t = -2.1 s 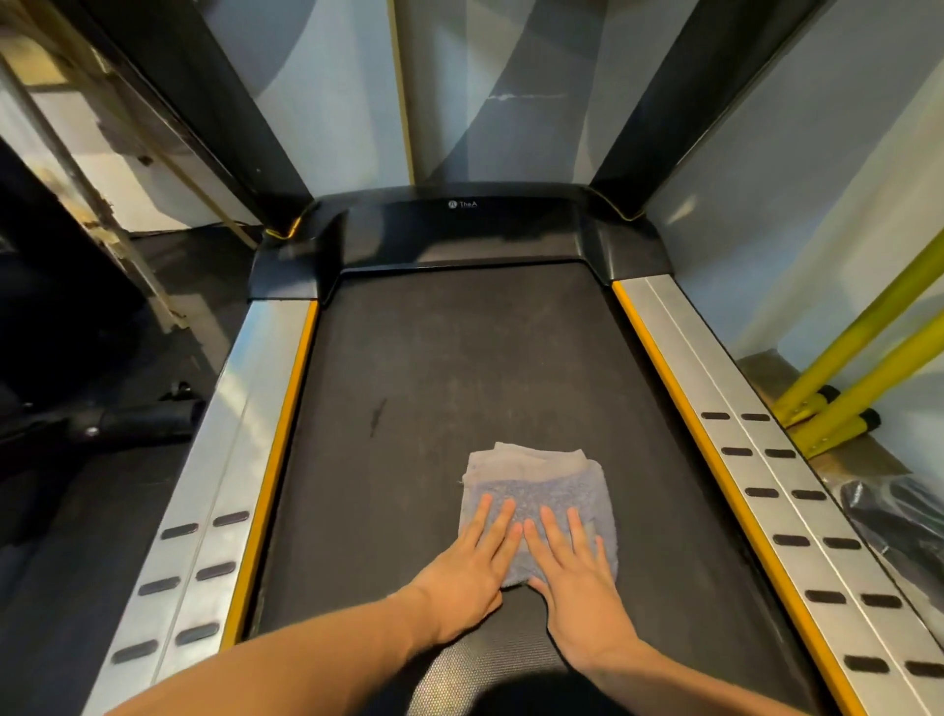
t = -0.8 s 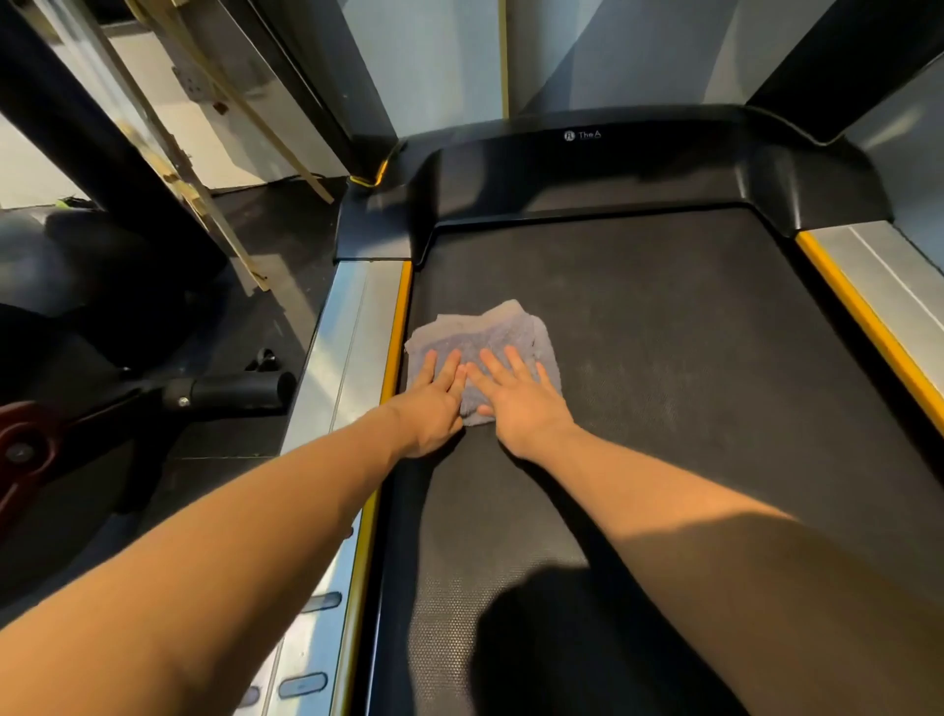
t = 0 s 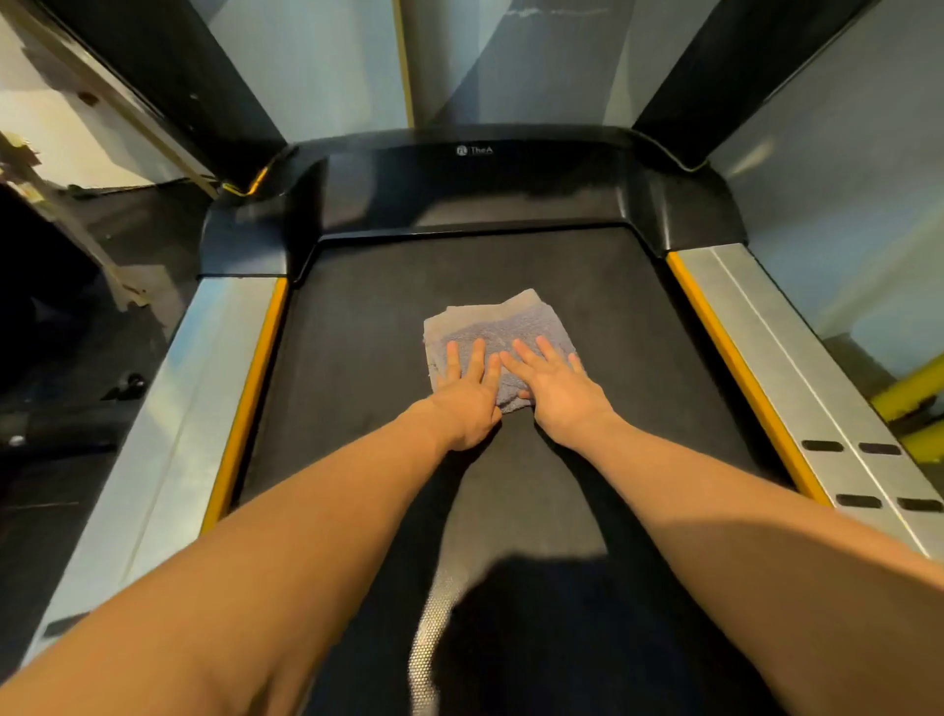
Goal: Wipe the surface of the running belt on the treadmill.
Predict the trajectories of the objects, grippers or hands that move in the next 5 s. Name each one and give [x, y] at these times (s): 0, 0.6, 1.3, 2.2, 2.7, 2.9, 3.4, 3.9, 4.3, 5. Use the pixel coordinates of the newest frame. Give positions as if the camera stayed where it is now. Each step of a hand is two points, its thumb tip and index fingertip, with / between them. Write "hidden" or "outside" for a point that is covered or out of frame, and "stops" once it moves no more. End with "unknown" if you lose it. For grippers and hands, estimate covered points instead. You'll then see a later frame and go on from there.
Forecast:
gray folded towel: [499, 351] [670, 378] [729, 509] [773, 619] [793, 670] [811, 697] outside outside outside [317, 596]
left hand: [504, 405]/[494, 355] [664, 439]/[658, 383] [724, 601]/[712, 519] [758, 715]/[748, 616] outside/[758, 668] outside/[777, 690] outside outside outside [318, 662]/[307, 575]
right hand: [549, 389]/[517, 346] [713, 428]/[686, 373] [767, 575]/[749, 503] [838, 710]/[793, 614] outside/[834, 683] outside/[854, 713] outside outside outside [293, 615]/[287, 549]

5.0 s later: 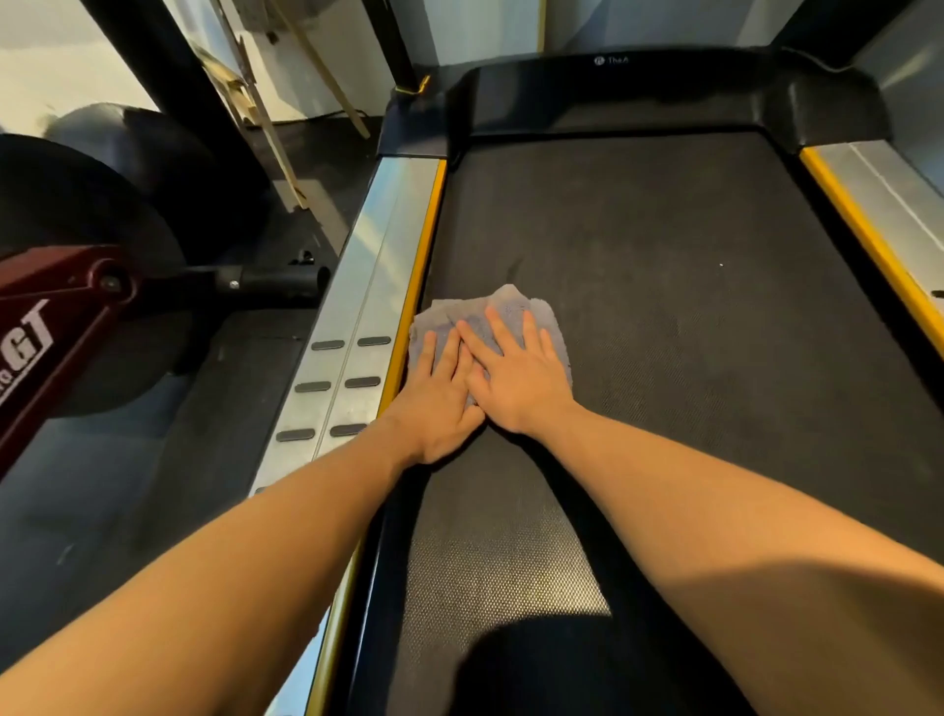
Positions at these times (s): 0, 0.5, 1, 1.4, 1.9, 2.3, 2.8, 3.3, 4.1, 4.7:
gray folded towel: [488, 348] [493, 332] [576, 334] [776, 361] [891, 436] outside outside outside outside outside
left hand: [488, 390]/[482, 333] [507, 365]/[497, 313] [610, 374]/[599, 317] [822, 414]/[806, 350] outside/[929, 432] outside outside outside outside outside
right hand: [472, 357]/[466, 316] [502, 338]/[497, 298] [627, 366]/[616, 302] [837, 403]/[822, 328] outside/[943, 403] outside outside outside outside outside

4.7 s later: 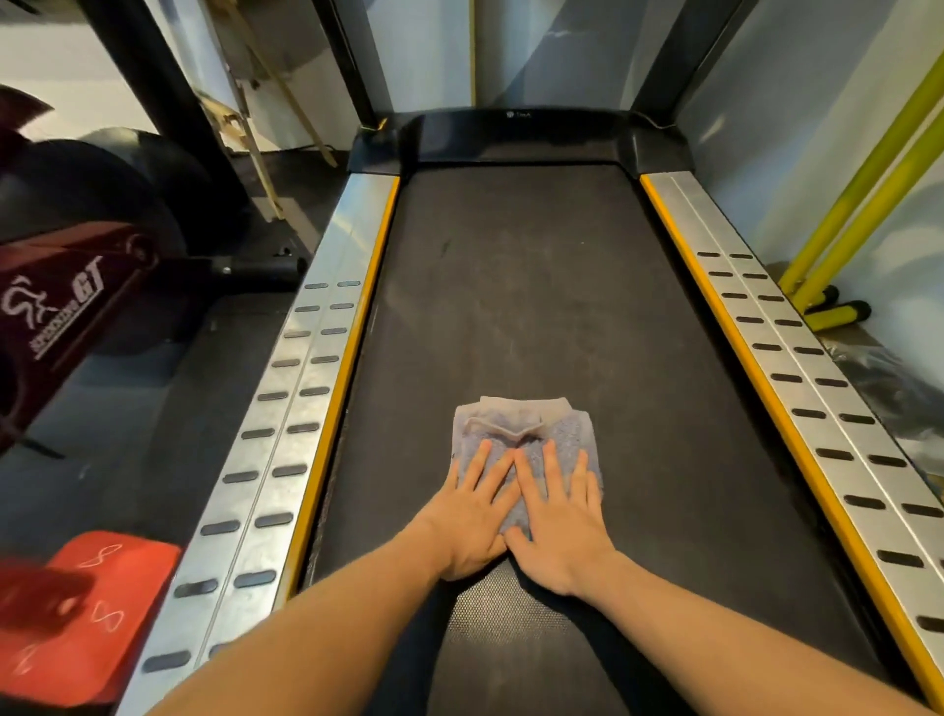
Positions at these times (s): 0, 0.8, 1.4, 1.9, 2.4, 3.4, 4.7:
gray folded towel: [524, 462] [417, 362] [489, 341] [669, 371] [728, 475] [796, 660] [476, 709]
left hand: [519, 529]/[521, 468] [412, 407]/[412, 365] [501, 378]/[496, 339] [695, 418]/[685, 374] [759, 541]/[737, 479] outside/[817, 671] outside/[452, 702]
right hand: [506, 522]/[528, 448] [403, 397]/[411, 350] [493, 373]/[501, 333] [684, 406]/[691, 365] [759, 525]/[753, 467] outside/[815, 644] outside/[466, 691]

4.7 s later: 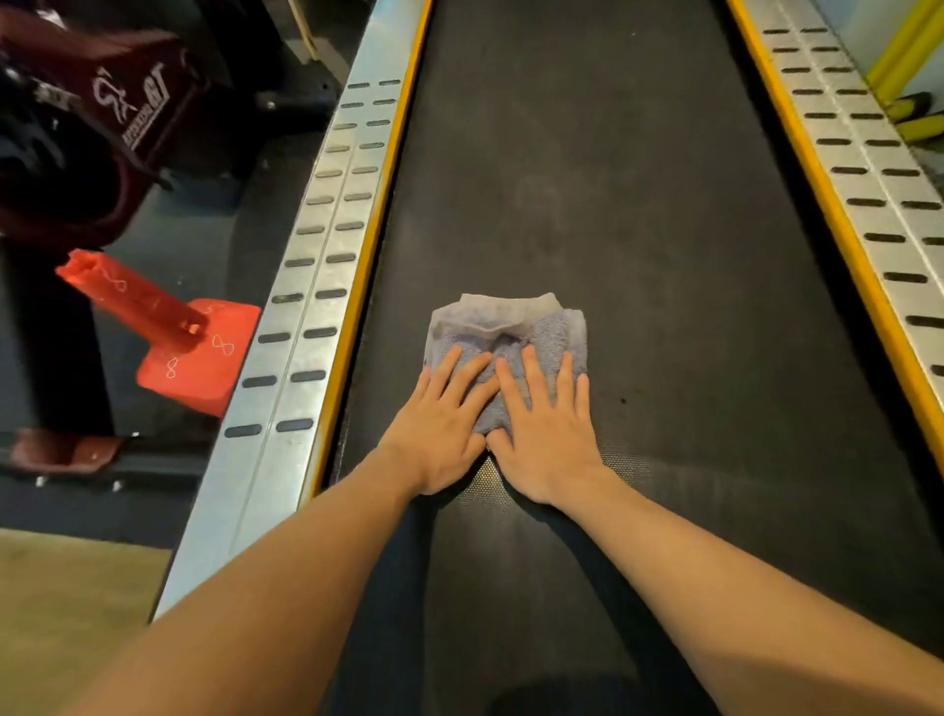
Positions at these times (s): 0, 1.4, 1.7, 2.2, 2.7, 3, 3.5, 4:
gray folded towel: [506, 363] [707, 211] [749, 220] [791, 338] [863, 562] outside outside outside
left hand: [481, 422]/[487, 368] [725, 253]/[718, 212] [762, 267]/[755, 226] [805, 410]/[805, 352] [871, 650]/[875, 563] outside outside outside
right hand: [483, 421]/[498, 354] [724, 248]/[730, 204] [763, 261]/[774, 216] [807, 401]/[825, 344] [895, 656]/[904, 562] outside outside outside

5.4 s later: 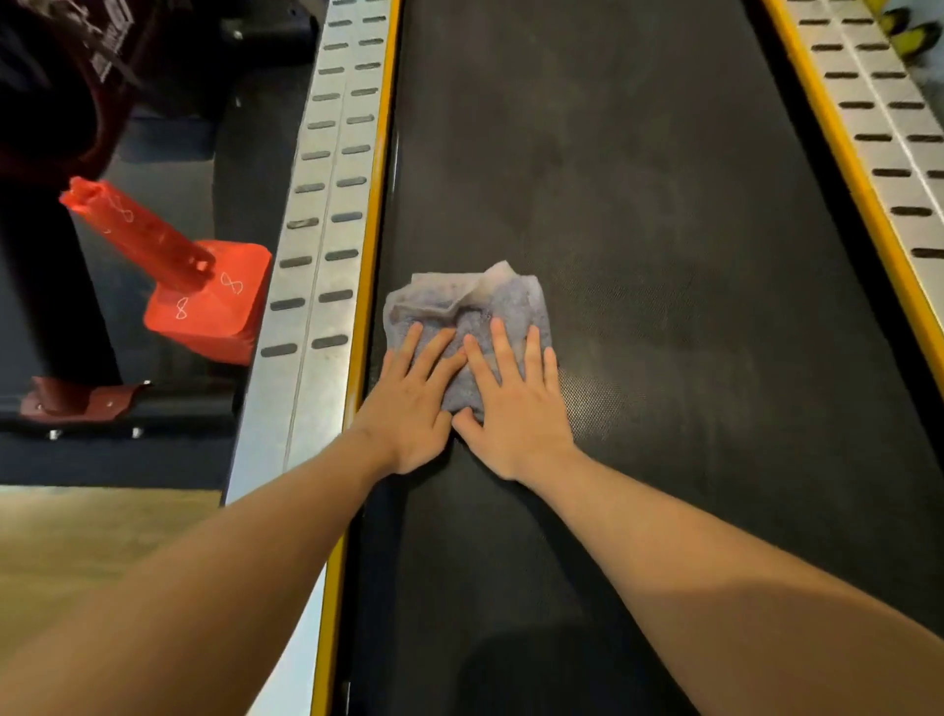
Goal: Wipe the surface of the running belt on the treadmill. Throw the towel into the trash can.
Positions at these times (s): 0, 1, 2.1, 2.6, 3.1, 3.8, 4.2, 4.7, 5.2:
gray folded towel: [466, 340] [742, 223] [769, 401] [513, 418] [459, 547] outside outside outside hidden
left hand: [459, 391]/[462, 338] [754, 281]/[751, 229] [762, 481]/[756, 412] [492, 496]/[498, 435] [450, 639]/[451, 559] outside outside outside unknown
right hand: [456, 400]/[474, 327] [758, 277]/[774, 222] [753, 491]/[776, 422] [501, 512]/[519, 435] [481, 671]/[475, 572] outside outside outside unknown

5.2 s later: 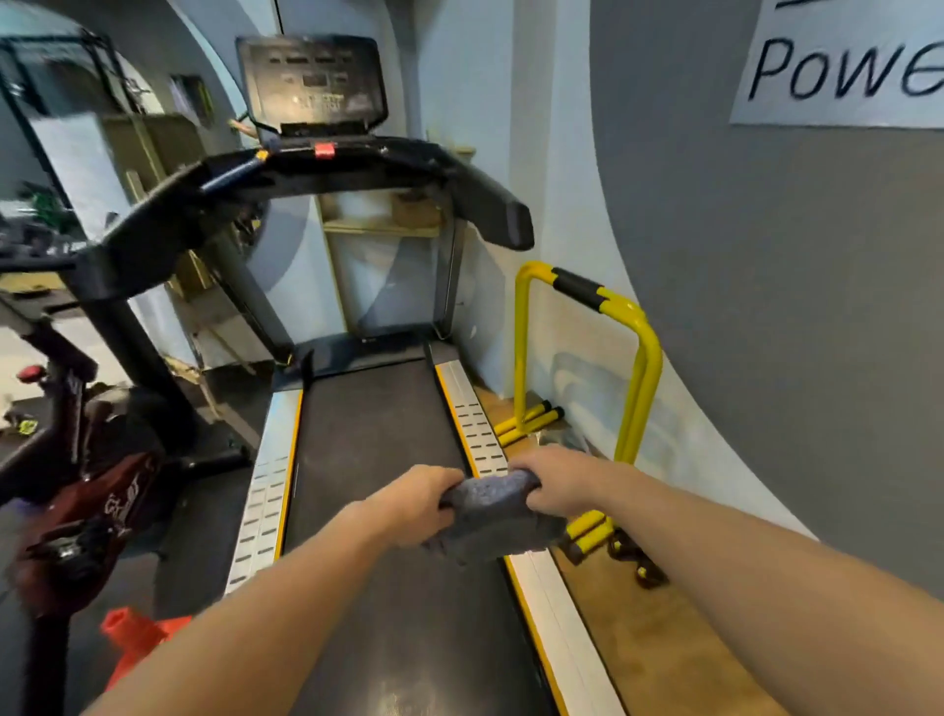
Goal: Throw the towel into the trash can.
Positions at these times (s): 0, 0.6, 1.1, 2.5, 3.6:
gray folded towel: [491, 518] [708, 116] hidden hidden hidden
left hand: [449, 504]/[455, 496] [648, 54]/[643, 39] unknown
right hand: [533, 492]/[520, 484] [900, 18]/[923, 0] unknown

